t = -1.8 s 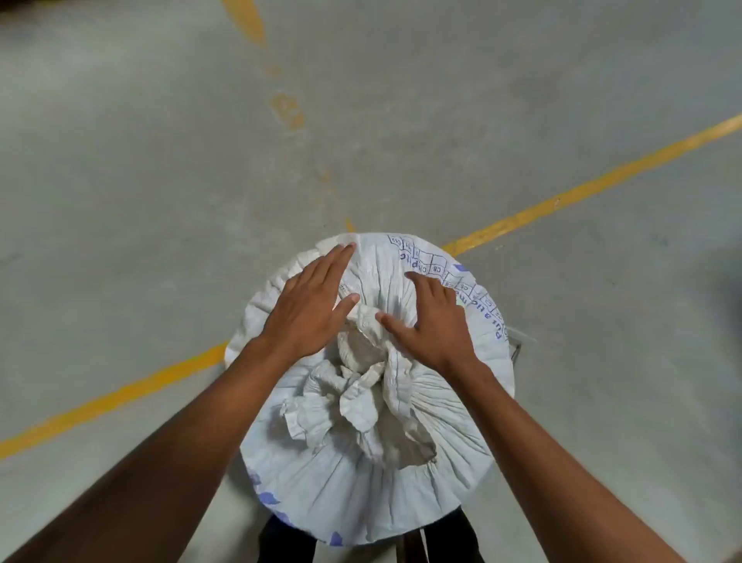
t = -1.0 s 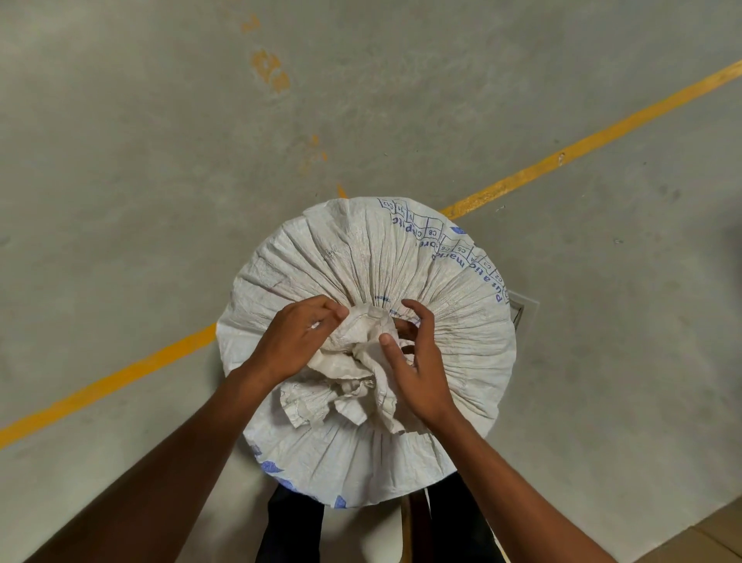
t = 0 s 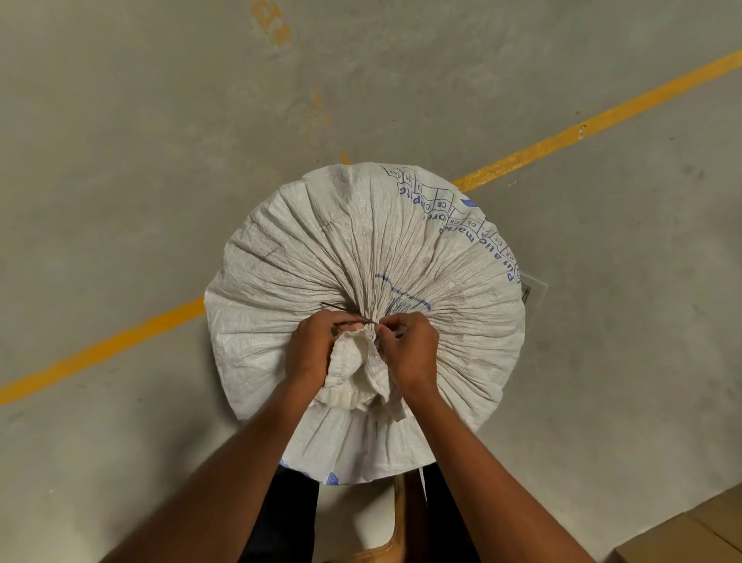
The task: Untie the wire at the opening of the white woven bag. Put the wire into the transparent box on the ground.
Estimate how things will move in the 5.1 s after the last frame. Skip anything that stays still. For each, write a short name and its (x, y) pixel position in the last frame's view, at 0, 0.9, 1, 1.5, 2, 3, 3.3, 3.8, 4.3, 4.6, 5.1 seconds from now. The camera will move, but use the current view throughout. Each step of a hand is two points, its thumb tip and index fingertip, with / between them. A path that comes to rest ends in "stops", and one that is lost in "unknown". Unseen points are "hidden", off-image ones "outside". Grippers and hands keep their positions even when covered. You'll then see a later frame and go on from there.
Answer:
white woven bag: (365, 325) (382, 320) (384, 319) (288, 264) stops
thin black wire: (369, 322) (381, 316) (385, 312) (427, 238) (433, 248) (628, 291) (592, 306) (544, 331) (518, 332) (511, 336) (511, 326)
left hand: (364, 331)/(364, 323) (377, 322)/(379, 314) (380, 316)/(385, 308) (416, 244)/(418, 242) (422, 254)/(422, 256) (587, 282)/(589, 285) (577, 298)/(576, 297) (534, 323)/(530, 322) (506, 318)/(510, 307) (500, 318)/(507, 306) (510, 318)/(521, 291)
right hand: (381, 326)/(378, 328) (442, 334)/(432, 337) (449, 335)/(441, 337) (461, 274)/(470, 258) (436, 279)/(436, 259) (608, 325)/(616, 319) (624, 341)/(640, 340) (543, 333)/(549, 329) (523, 329)/(522, 330) (517, 326)/(518, 329) (522, 330)/(528, 316)

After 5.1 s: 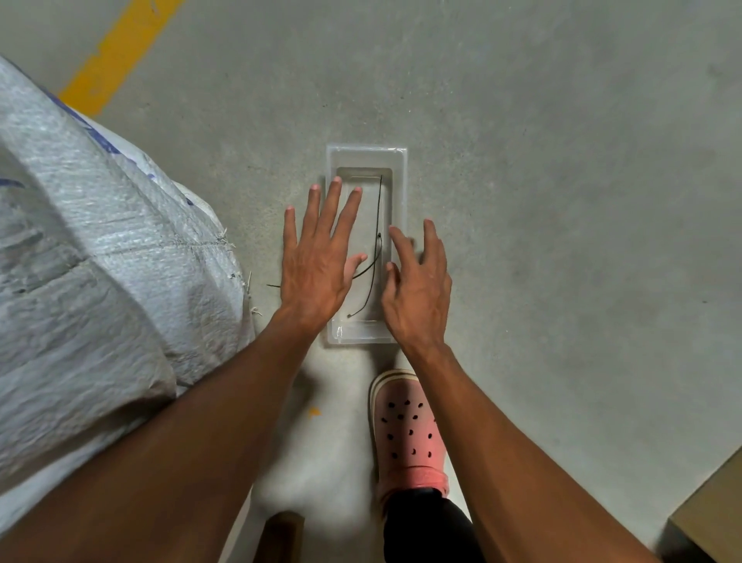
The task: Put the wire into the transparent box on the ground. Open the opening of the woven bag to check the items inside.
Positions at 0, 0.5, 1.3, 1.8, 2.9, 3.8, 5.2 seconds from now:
left hand: (361, 251)/(349, 188) (355, 251)/(333, 187) unknown

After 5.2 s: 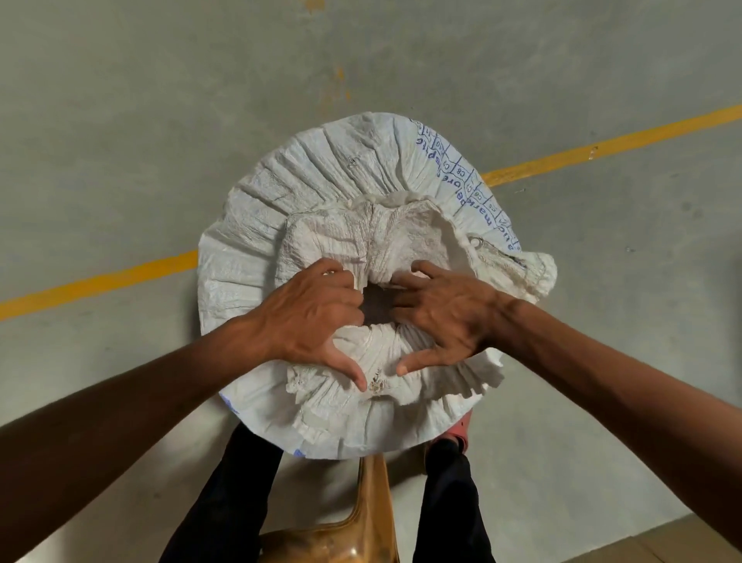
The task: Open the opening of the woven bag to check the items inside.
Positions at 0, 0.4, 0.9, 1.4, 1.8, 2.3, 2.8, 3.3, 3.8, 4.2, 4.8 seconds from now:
white woven bag: (362, 288) (370, 287) (372, 270) (358, 287) (356, 286) (369, 274) (371, 272) (362, 284) (366, 288) (369, 289) (367, 279)
left hand: (370, 382)/(339, 327) (368, 368)/(359, 320) (400, 272)/(359, 173) (371, 181)/(339, 153) (363, 269)/(346, 231) (368, 205)/(323, 162) (367, 192)/(326, 144) (390, 324)/(390, 284) (362, 383)/(401, 358) (382, 371)/(404, 339) (371, 240)/(363, 142)
right hand: (396, 369)/(394, 309) (426, 380)/(411, 326) (413, 275)/(416, 187) (400, 307)/(388, 267) (441, 284)/(425, 220) (436, 223)/(444, 145) (440, 194)/(443, 128) (433, 239)/(427, 228) (443, 366)/(426, 359) (440, 340)/(446, 346) (455, 207)/(450, 145)

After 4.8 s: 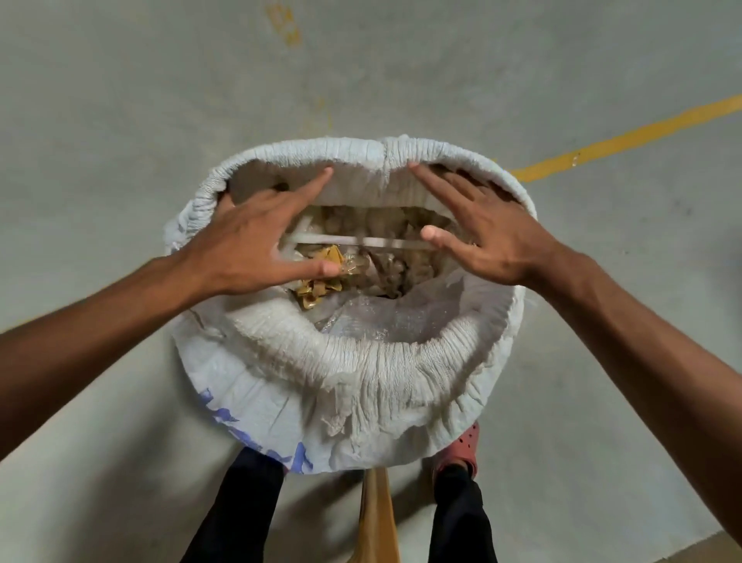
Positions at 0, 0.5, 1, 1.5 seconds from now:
left hand: (339, 264)/(326, 166) (340, 291)/(328, 187) (329, 369)/(351, 325) (311, 382)/(306, 381)
right hand: (424, 224)/(415, 162) (408, 235)/(397, 166) (398, 369)/(388, 344) (407, 399)/(411, 398)

